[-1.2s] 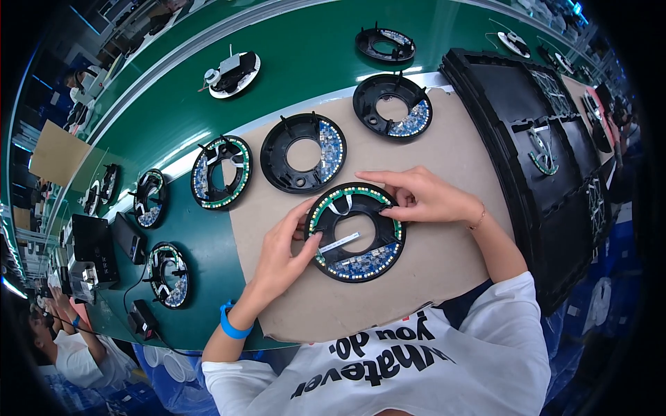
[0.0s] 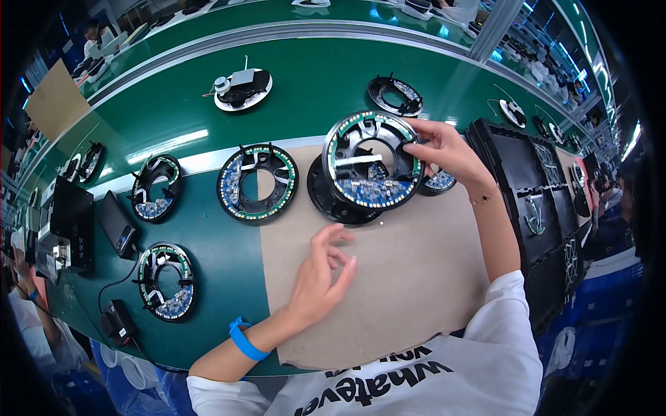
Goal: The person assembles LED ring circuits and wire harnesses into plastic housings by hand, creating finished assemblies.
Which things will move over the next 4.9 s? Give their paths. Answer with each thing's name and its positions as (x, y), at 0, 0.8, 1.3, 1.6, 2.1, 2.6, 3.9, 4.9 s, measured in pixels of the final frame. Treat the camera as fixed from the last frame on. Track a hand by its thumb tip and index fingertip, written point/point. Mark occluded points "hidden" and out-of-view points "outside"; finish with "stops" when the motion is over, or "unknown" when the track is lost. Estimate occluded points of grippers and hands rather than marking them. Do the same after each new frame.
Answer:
black ring housing with green LED strip, blue circuit board and white ribbon cables: (374, 161) (373, 251) (375, 251) (379, 250) (377, 251) (388, 271) (387, 293) (386, 294)
black round housing with button holes: (394, 97) (369, 94) (362, 93) (432, 100) (449, 159) (452, 164) stops
left hand: (352, 264)/(336, 224) (365, 276)/(352, 224) (372, 271)/(360, 220) (375, 271)/(365, 218) (365, 272)/(354, 222) (372, 291)/(375, 229) (352, 282)/(365, 255) (360, 310)/(357, 288)
right hand: (406, 147)/(394, 121) (390, 111)/(379, 84) (386, 115)/(382, 100) (475, 131)/(457, 118) (484, 173)/(471, 168) (472, 198)/(482, 171) (383, 291)/(385, 285) (375, 293)/(378, 286)

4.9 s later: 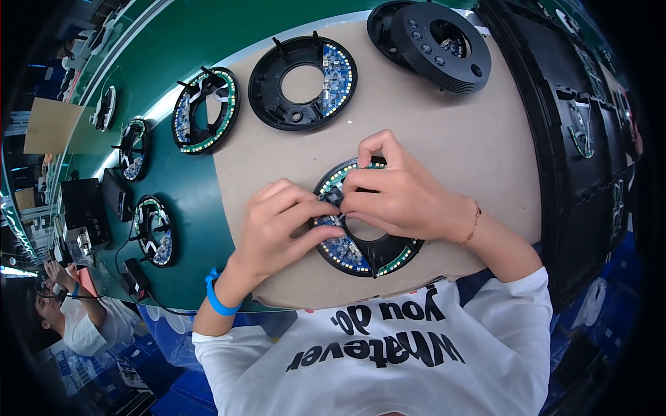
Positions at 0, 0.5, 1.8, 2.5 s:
left hand: (337, 236)/(330, 211) (330, 217)/(324, 209) (325, 230)/(321, 200) (331, 211)/(313, 189)

